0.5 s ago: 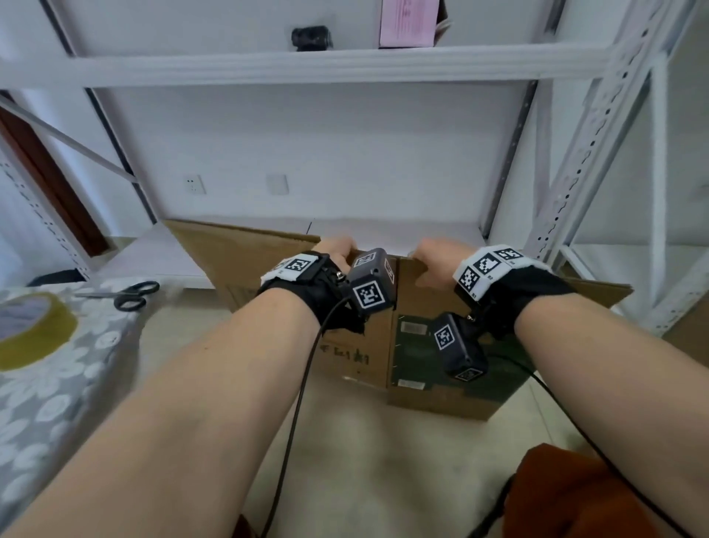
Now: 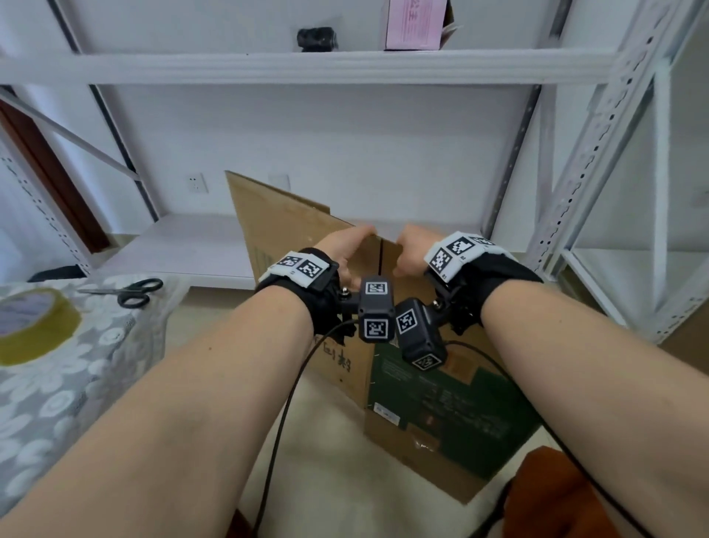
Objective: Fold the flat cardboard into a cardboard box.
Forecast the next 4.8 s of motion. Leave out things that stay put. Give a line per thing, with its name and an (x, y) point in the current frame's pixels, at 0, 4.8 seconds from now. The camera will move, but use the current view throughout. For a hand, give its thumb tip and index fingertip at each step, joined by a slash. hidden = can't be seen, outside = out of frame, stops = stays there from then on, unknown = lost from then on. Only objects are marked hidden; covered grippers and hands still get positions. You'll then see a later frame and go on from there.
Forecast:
brown cardboard box: (382, 344) (375, 382)
right hand: (393, 274)/(402, 268) (446, 366)/(459, 366)

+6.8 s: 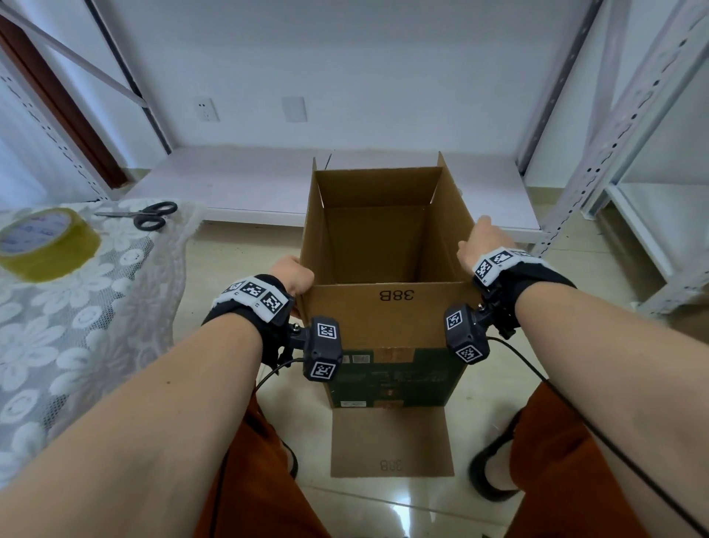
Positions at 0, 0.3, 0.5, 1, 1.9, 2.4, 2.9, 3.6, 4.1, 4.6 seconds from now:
brown cardboard box: (388, 302) (387, 302) (386, 305) (385, 301) (384, 294) (385, 288) (383, 287) (383, 285) (394, 286) (382, 277)
left hand: (303, 282)/(306, 274) (303, 280)/(307, 281) (303, 281)/(308, 282) (314, 260)/(303, 284) (328, 266)/(311, 283) (305, 259)/(314, 225) (306, 260)/(318, 237) (307, 261)/(317, 238) (316, 236)/(317, 211) (330, 226)/(323, 189)
right hand: (464, 243)/(477, 235) (361, 241)/(388, 263) (344, 279)/(371, 286) (351, 273)/(385, 290) (346, 273)/(354, 274) (350, 283)/(356, 258) (353, 289)/(361, 272) (364, 323)/(369, 290) (362, 319)/(373, 304) (371, 225)/(379, 193)

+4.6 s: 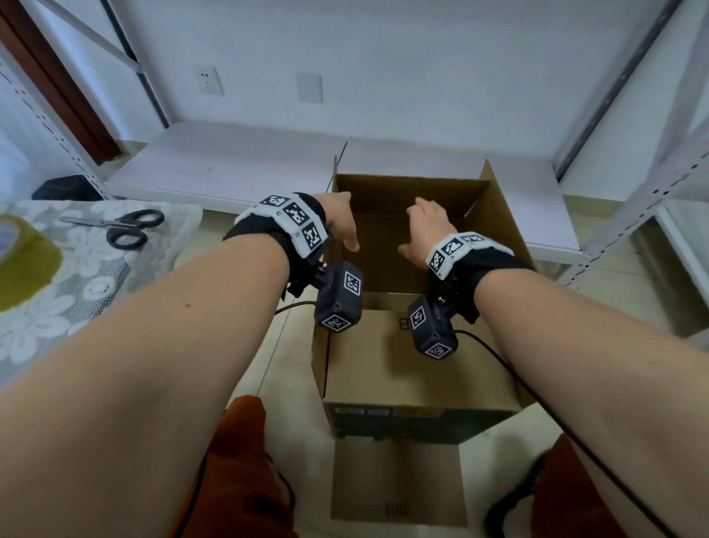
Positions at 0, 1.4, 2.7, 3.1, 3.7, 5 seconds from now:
left hand: (354, 250)/(346, 199) (327, 246)/(328, 204) (331, 252)/(328, 209) (337, 255)/(331, 202) (336, 254)/(329, 202) (374, 267)/(349, 259)
right hand: (401, 247)/(412, 206) (407, 268)/(402, 216) (382, 304)/(397, 266) (363, 301)/(389, 259) (370, 325)/(389, 266) (336, 301)/(342, 291)

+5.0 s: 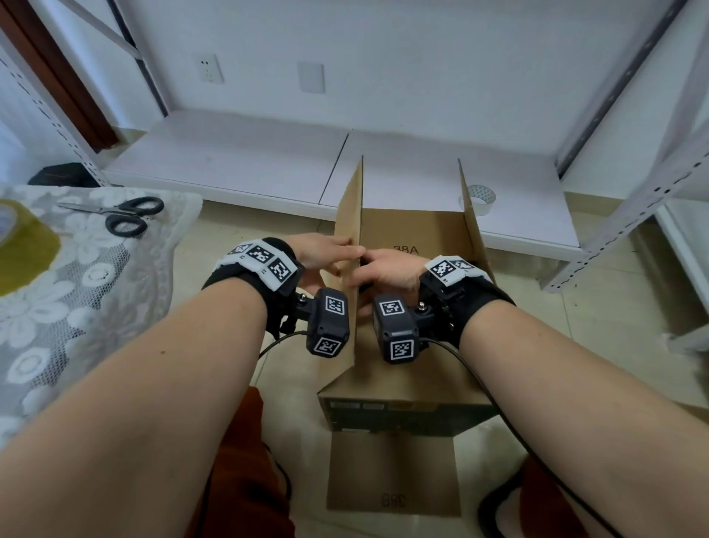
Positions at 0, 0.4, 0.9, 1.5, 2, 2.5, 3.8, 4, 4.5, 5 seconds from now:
left hand: (375, 259)/(349, 251) (373, 292)/(354, 261) (373, 303)/(364, 277) (368, 317)/(368, 285) (366, 323)/(369, 291) (364, 323)/(376, 296) (387, 336)/(376, 330) (389, 338)/(373, 330) (398, 325)/(375, 328) (399, 309)/(379, 291)
right hand: (337, 292)/(342, 283) (376, 299)/(364, 289) (383, 302)/(383, 298) (395, 315)/(399, 309) (394, 310)/(400, 282) (395, 288)/(399, 282) (446, 290)/(452, 263) (434, 295)/(444, 268) (419, 313)/(434, 278) (418, 302)/(436, 278)

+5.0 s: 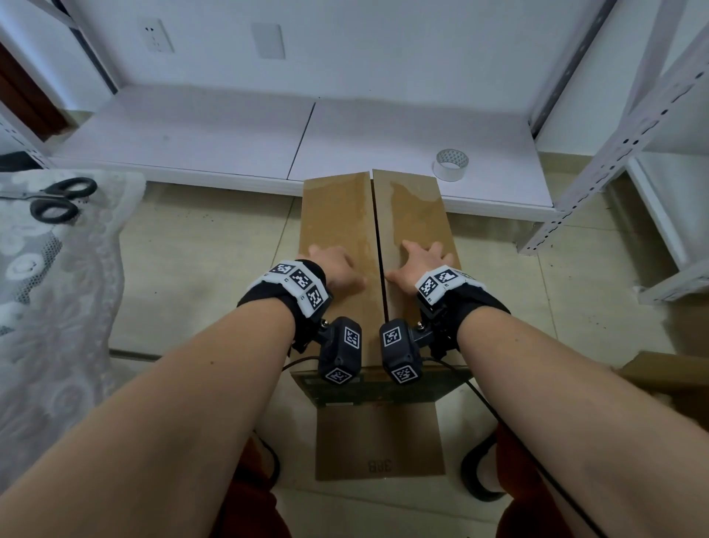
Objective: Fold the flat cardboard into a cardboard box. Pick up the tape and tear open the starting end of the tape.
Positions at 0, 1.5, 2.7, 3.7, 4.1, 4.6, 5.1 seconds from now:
brown cardboard box: (380, 286) (372, 280) (396, 300) (381, 276) (386, 284) (374, 293) (374, 293)
left hand: (368, 281)/(348, 264) (376, 300)/(331, 307) (362, 250)/(321, 202) (327, 251)/(300, 227) (300, 246)/(297, 237) (176, 199)/(182, 231) outside
right hand: (388, 272)/(406, 246) (396, 259)/(424, 201) (457, 271)/(535, 286) (396, 241)/(403, 220) (362, 242)/(367, 219) (219, 206)/(248, 230) (172, 210)/(140, 191)

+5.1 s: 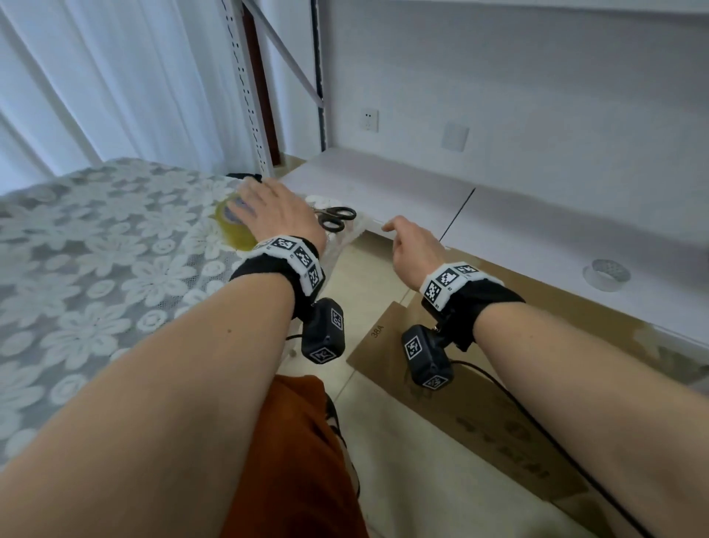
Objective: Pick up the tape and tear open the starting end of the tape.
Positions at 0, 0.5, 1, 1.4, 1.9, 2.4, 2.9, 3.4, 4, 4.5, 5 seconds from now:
yellow tape roll: (236, 222) (280, 180) (305, 172) (349, 152) (478, 258) (493, 279) (515, 304) (513, 302) (524, 302) (512, 301) (520, 297)
black-handled scissors: (330, 216) (330, 216) (338, 216) (399, 207) (550, 290) (568, 315) (585, 317) (608, 320) (608, 320) (608, 320) hidden
left hand: (296, 221)/(262, 183) (313, 195)/(294, 179) (330, 176)/(310, 195) (375, 150)/(351, 179) (497, 234)/(494, 249) (516, 250)/(510, 262) (523, 304)/(535, 301) (529, 290)/(526, 293) (540, 264)/(535, 275) (531, 272)/(509, 287) (525, 265)/(520, 273)
right hand: (403, 245)/(385, 227) (373, 236)/(364, 220) (330, 221)/(343, 215) (402, 213)/(406, 216) (553, 303)/(561, 297) (583, 321)/(583, 318) (555, 281)/(552, 272) (529, 280)/(537, 295) (540, 280)/(532, 303) (540, 287)/(517, 296) (537, 281)/(518, 294)

